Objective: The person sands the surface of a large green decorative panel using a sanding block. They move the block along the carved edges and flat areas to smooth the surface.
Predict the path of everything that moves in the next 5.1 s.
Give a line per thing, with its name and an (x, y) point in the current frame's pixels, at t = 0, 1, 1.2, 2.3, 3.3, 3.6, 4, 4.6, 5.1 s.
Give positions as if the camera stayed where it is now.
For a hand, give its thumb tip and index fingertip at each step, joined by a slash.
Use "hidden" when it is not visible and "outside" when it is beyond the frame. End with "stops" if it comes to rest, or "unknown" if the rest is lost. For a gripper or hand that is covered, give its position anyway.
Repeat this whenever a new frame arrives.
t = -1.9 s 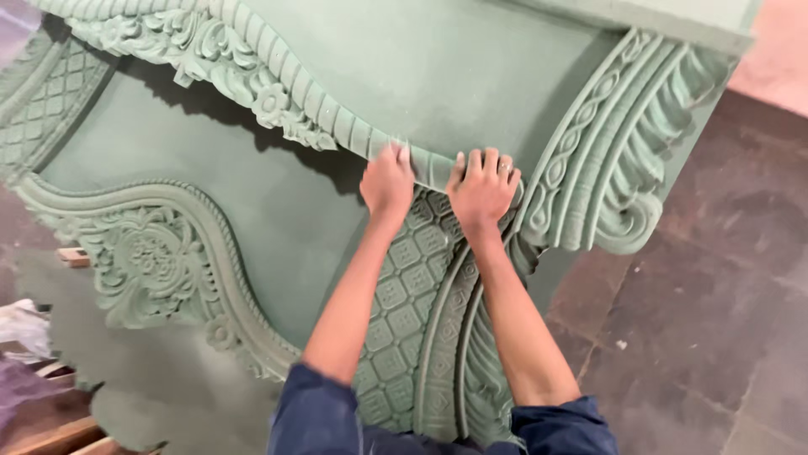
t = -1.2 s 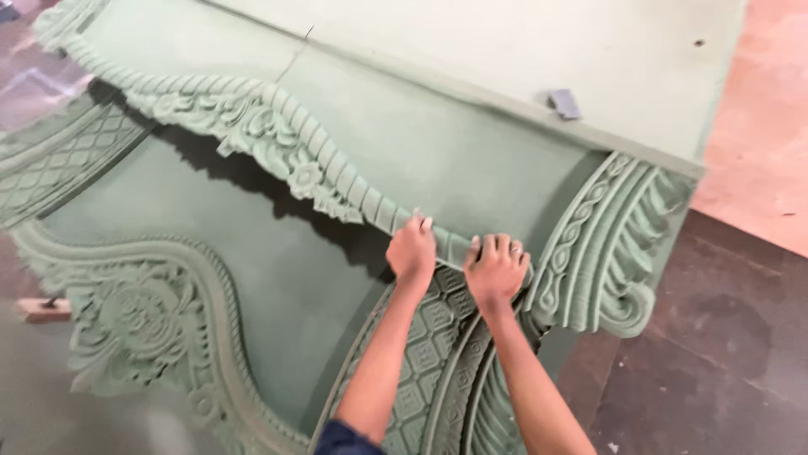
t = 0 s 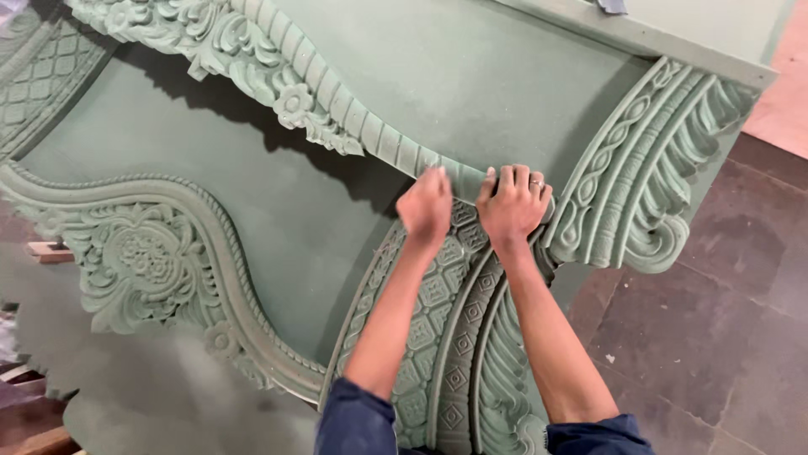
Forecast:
small folded piece of sandpaper: (438, 171) (439, 219) (431, 167) (458, 143) (419, 162) (419, 153) (426, 150) (417, 184) (412, 159)
left hand: (444, 164)/(440, 175) (443, 221)/(435, 224) (441, 175)/(432, 180) (463, 156)/(458, 158) (421, 161)/(414, 167) (421, 154)/(417, 155) (426, 145)/(427, 149) (422, 187)/(413, 195) (420, 166)/(410, 175)

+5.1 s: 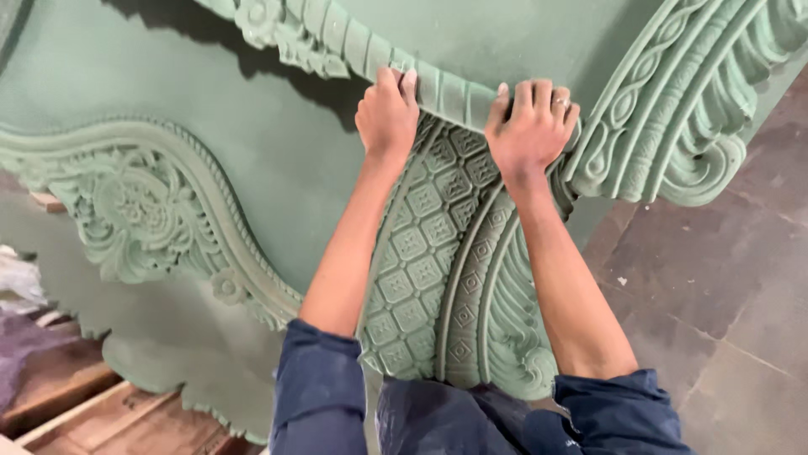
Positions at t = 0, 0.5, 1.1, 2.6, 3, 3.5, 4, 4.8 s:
small folded piece of sandpaper: (400, 70) (412, 19) (403, 128) (391, 72) (405, 46) (407, 114) (384, 81) (387, 66)
left hand: (410, 78)/(397, 91) (417, 39)/(406, 39) (412, 137)/(400, 136) (397, 71)/(386, 73) (412, 55)/(400, 57) (409, 120)/(402, 121) (389, 84)/(382, 90) (392, 76)/(385, 78)
right hand: (508, 89)/(520, 100) (504, 91)/(518, 101) (507, 86)/(522, 90) (506, 87)/(522, 93) (489, 76)/(508, 67) (451, 77)/(473, 46) stops

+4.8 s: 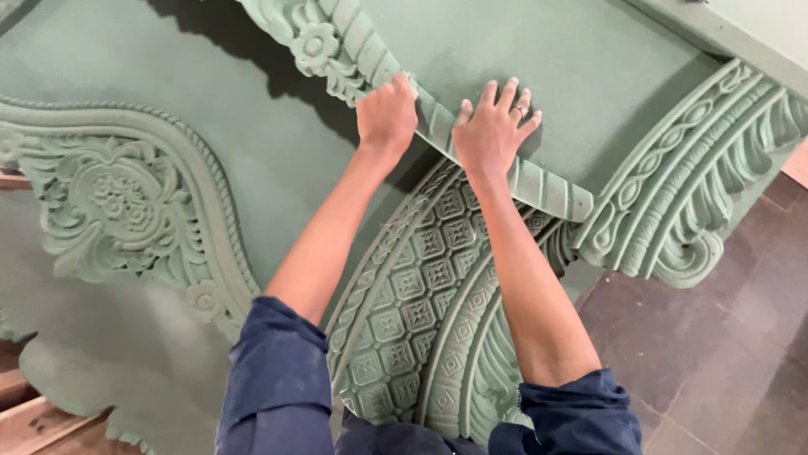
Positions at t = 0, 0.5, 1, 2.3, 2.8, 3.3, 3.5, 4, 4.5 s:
small folded piece of sandpaper: (407, 78) (415, 58) (397, 129) (417, 110) (425, 110) (406, 58) (396, 66) (416, 40) (403, 74)
left hand: (410, 89)/(402, 88) (421, 69)/(410, 68) (403, 132)/(390, 143) (423, 114)/(415, 119) (420, 120)/(418, 118) (406, 69)/(401, 68) (405, 72)/(397, 69) (402, 65)/(404, 60) (405, 83)/(393, 77)

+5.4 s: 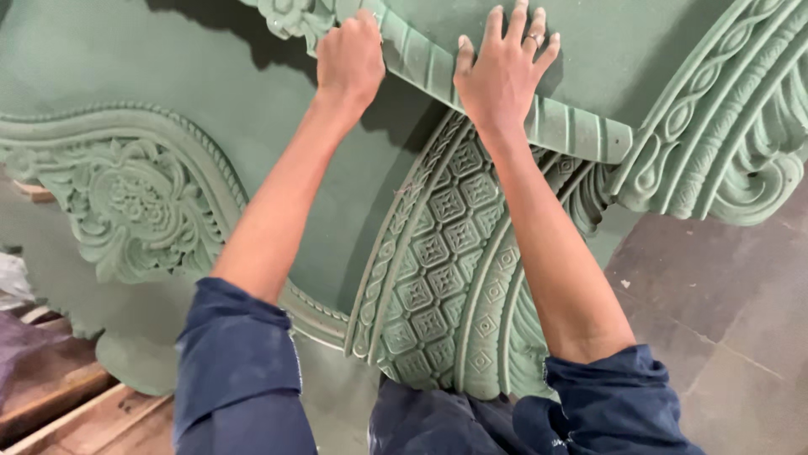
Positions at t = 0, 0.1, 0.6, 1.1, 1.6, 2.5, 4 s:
small folded piece of sandpaper: (374, 15) (375, 10) (372, 6) (362, 24) (389, 26) outside (354, 25)
left hand: (368, 38)/(368, 35) (364, 34)/(366, 28) (369, 23)/(368, 25) (358, 39)/(359, 41) (387, 39)/(385, 39) outside (356, 44)/(345, 47)
right hand: (466, 40)/(501, 8) (467, 43)/(500, 13) (463, 43)/(497, 11) (455, 39)/(487, 7) (441, 26)/(473, 3) (432, 17)/outside (431, 18)/outside

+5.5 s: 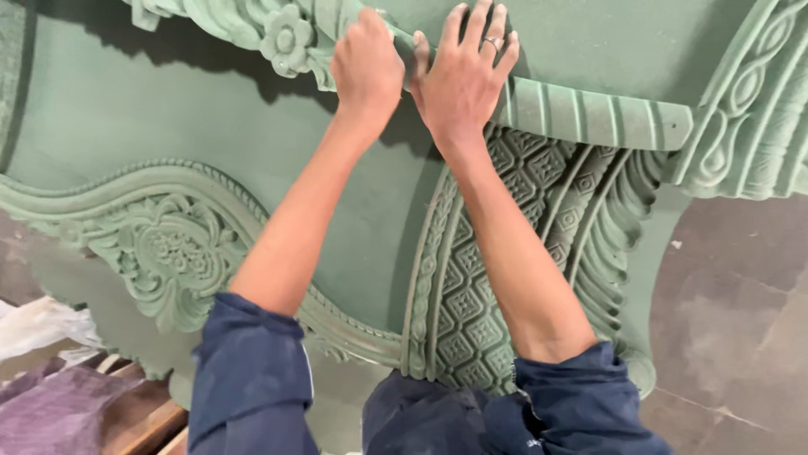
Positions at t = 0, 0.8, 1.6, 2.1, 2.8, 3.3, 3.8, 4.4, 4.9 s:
small folded piece of sandpaper: (381, 16) (389, 77) (414, 163) (440, 132) (410, 102) (420, 159) (450, 131) (457, 166) (473, 122)
left hand: (393, 27)/(381, 24) (389, 93)/(379, 95) (393, 221)/(407, 194) (343, 29)/(325, 6) (359, 42)/(326, 3) (369, 39)/outside (364, 35)/outside (376, 41)/outside (372, 50)/(339, 9)
right hand: (430, 37)/(471, 8) (434, 36)/(466, 9) (409, 152)/(414, 152) (431, 143)/(451, 130) (404, 113)/(420, 124) (413, 150)/(424, 164) (440, 109)/(452, 131) (452, 149)/(462, 161) (464, 126)/(476, 141)

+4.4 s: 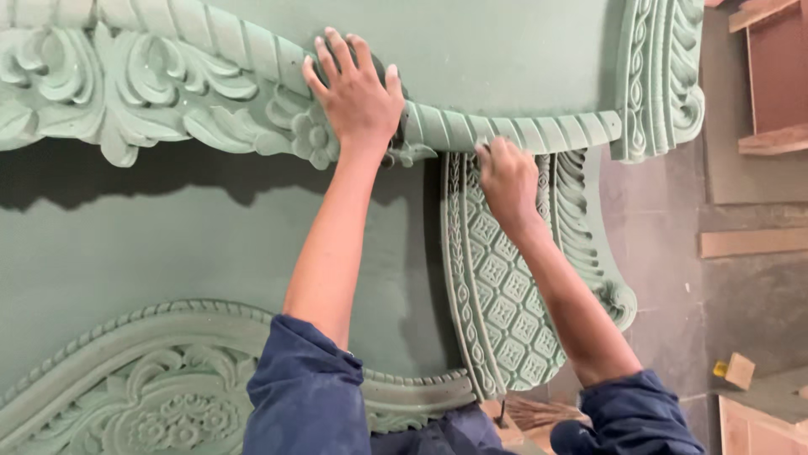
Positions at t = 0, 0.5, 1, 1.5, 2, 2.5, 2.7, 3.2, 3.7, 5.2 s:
small folded piece of sandpaper: (484, 145) (495, 108) (463, 88) (505, 115) (486, 70) (535, 115) (521, 77) (547, 156) (558, 105) (599, 80)
left hand: (387, 64)/(344, 30) (388, 71)/(343, 40) (432, 63)/(403, 28) (446, 64)/(421, 26) (450, 72)/(427, 33) (446, 70)/(423, 33) (447, 68)/(423, 30) (447, 70)/(425, 34) (445, 71)/(423, 38) (442, 73)/(420, 43)
right hand: (475, 134)/(486, 141) (488, 113)/(499, 121) (464, 97)/(474, 102) (493, 102)/(507, 111) (490, 98)/(500, 103) (531, 112)/(543, 119) (519, 93)/(531, 98) (545, 155)/(556, 164) (543, 91)/(558, 99) (598, 105)/(596, 98)

